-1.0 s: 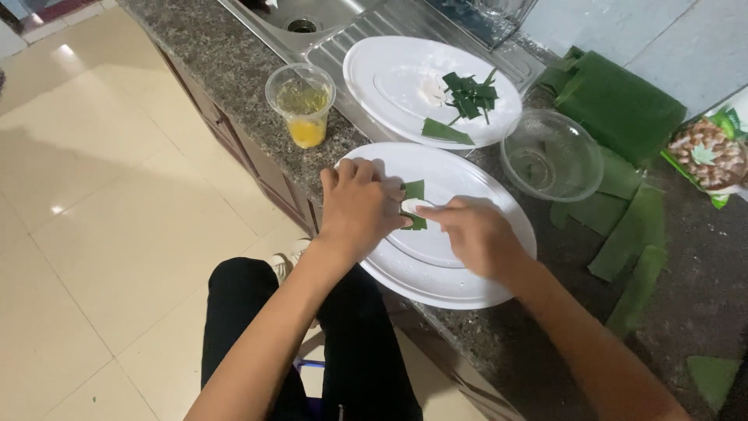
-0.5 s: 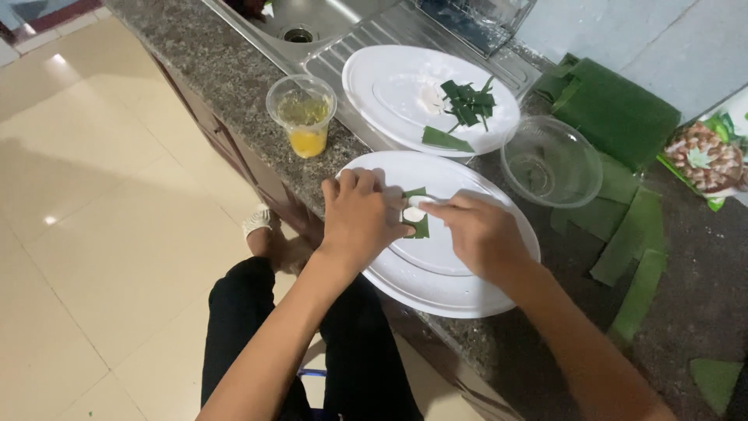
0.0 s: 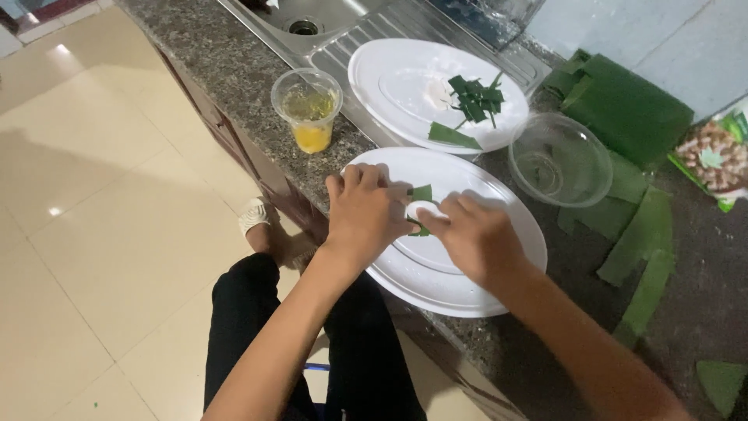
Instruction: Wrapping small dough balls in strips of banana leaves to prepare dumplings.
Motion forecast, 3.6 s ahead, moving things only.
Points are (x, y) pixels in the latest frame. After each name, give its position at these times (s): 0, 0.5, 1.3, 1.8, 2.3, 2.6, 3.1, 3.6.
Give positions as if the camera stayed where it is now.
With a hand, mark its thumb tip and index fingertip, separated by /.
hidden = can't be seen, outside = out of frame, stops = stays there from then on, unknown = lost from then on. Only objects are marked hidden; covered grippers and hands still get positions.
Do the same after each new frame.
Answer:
white plastic spoon: (423, 209) (429, 207) (441, 191) (346, 85) (309, 118) (316, 138) (324, 141) (323, 151)
clear plastic cup with yellow filling: (309, 110) (309, 110) (309, 110) (309, 110) (312, 139) (323, 146) (333, 148) (337, 141)
left hand: (408, 228)/(404, 205) (407, 229)/(405, 205) (408, 231)/(404, 207) (322, 146)/(235, 77) (341, 147)/(301, 100) (343, 153)/(309, 111) (354, 153)/(322, 110) (356, 153)/(321, 109)
right hand: (430, 213)/(418, 211) (446, 223)/(432, 214) (461, 209)/(446, 201) (373, 94)/(363, 83) (340, 130)/(332, 138) (346, 149)/(344, 159) (352, 148)/(349, 161) (341, 147)/(333, 153)

